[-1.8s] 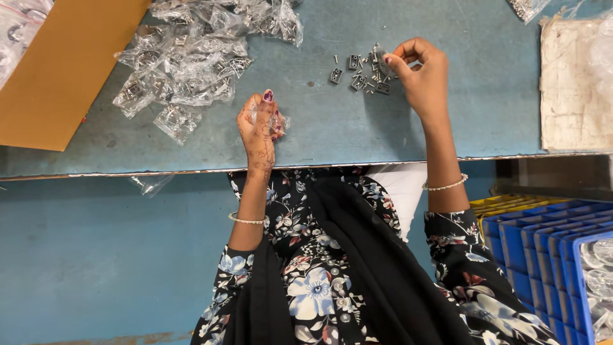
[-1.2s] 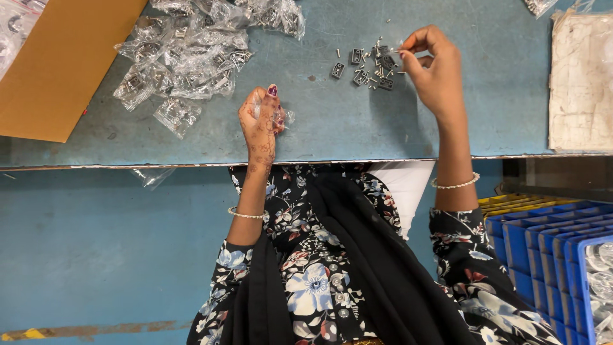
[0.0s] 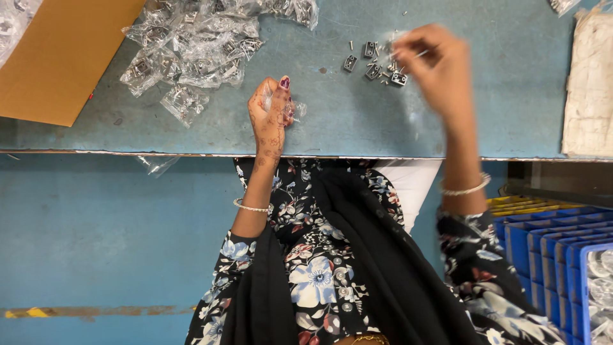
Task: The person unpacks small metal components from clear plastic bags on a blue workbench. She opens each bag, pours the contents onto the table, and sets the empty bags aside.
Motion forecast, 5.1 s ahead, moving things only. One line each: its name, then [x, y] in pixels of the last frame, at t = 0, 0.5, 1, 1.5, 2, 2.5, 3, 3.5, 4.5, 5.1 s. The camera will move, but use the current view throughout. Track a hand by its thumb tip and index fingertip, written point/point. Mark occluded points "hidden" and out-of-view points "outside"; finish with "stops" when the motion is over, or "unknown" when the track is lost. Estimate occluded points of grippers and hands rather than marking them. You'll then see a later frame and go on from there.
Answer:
crumpled wad of empty clear bags: [286, 106] [255, 90] [255, 82] [281, 90] [288, 104] [284, 109] [282, 103] [286, 103] [300, 107] [303, 110]
small clear plastic bag: [393, 42] [268, 92] hidden hidden hidden hidden hidden hidden hidden hidden
small clear component bag: hidden hidden outside [325, 88] [324, 102] [324, 95] [321, 100] [320, 104] [333, 107] [329, 107]
left hand: [284, 81]/[284, 101] [260, 70]/[263, 84] [257, 63]/[266, 62] [283, 72]/[296, 76] [318, 101]/[318, 98] [317, 100]/[316, 85] [314, 99]/[314, 95] [315, 99]/[316, 95] [329, 102]/[326, 92] [326, 99]/[325, 95]
right hand: [395, 51]/[397, 42] [275, 122]/[265, 107] [299, 20]/outside [342, 84]/[337, 76] [332, 91]/[332, 87] [337, 94]/[340, 87] [340, 98]/[339, 89] [334, 102]/[335, 100] [341, 92]/[341, 86] [338, 102]/[338, 88]

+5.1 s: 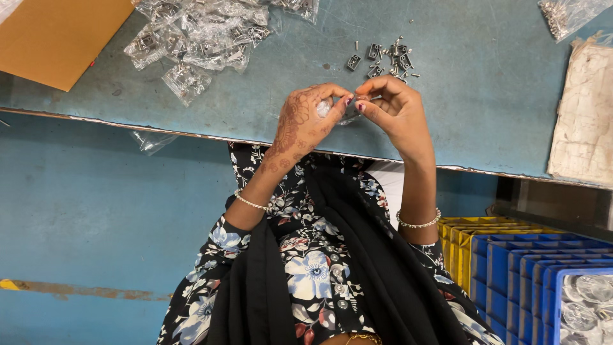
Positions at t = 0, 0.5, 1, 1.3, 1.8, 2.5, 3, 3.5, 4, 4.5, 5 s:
crumpled wad of empty clear bags: [324, 108] [322, 104] [319, 96] [301, 91] [317, 75] [367, 75] [358, 58] [351, 42] [358, 46] [341, 72] [364, 103]
small clear component bag: [351, 109] [351, 109] [354, 101] [351, 92] [357, 77] [405, 79] [396, 64] [392, 48] [393, 52] [365, 74] hidden
left hand: [349, 100]/[347, 97] [346, 102]/[347, 103] [346, 95]/[348, 92] [331, 82]/[334, 78] [348, 70]/[354, 64] [391, 86]/[394, 82] [378, 72]/[388, 71] [374, 49]/[373, 45] [382, 46]/[379, 42] [366, 59]/[369, 65] [360, 74]/[371, 82]
right hand: [360, 105]/[362, 91] [357, 103]/[359, 99] [365, 88]/[368, 84] [408, 82]/[411, 79] [435, 106]/[434, 94] [428, 76]/[412, 87] [409, 60]/[403, 66] [405, 55]/[403, 49] [404, 56]/[407, 51] [372, 86]/[373, 83] [374, 97]/[383, 79]

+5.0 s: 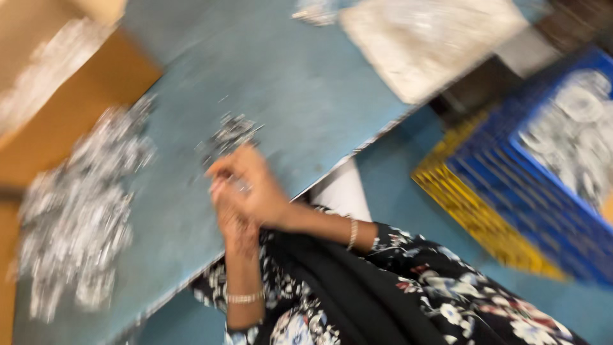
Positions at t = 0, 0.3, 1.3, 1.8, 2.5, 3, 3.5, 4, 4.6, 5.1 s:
crumpled wad of empty clear bags: [233, 186] [213, 170] [139, 263] [87, 328] outside [136, 220] [149, 210] [165, 203] [180, 206] [169, 211]
small clear component bag: hidden hidden hidden hidden [29, 281] [152, 195] [173, 181] [193, 198] [205, 200] [195, 197]
left hand: [211, 171]/[223, 170] [204, 170]/[205, 148] [145, 238]/[152, 217] [47, 324]/[74, 321] outside/[55, 331] [143, 195]/[147, 190] [161, 187]/[170, 181] [178, 191]/[180, 190] [192, 196]/[192, 191] [172, 191]/[190, 190]
right hand: [218, 189]/[213, 173] [202, 193]/[192, 164] [127, 239]/[104, 219] [31, 334]/[14, 328] [39, 271]/[42, 270] [155, 189]/[153, 187] [176, 165]/[173, 163] [184, 184]/[184, 178] [186, 187]/[192, 179] [185, 172]/[188, 166]

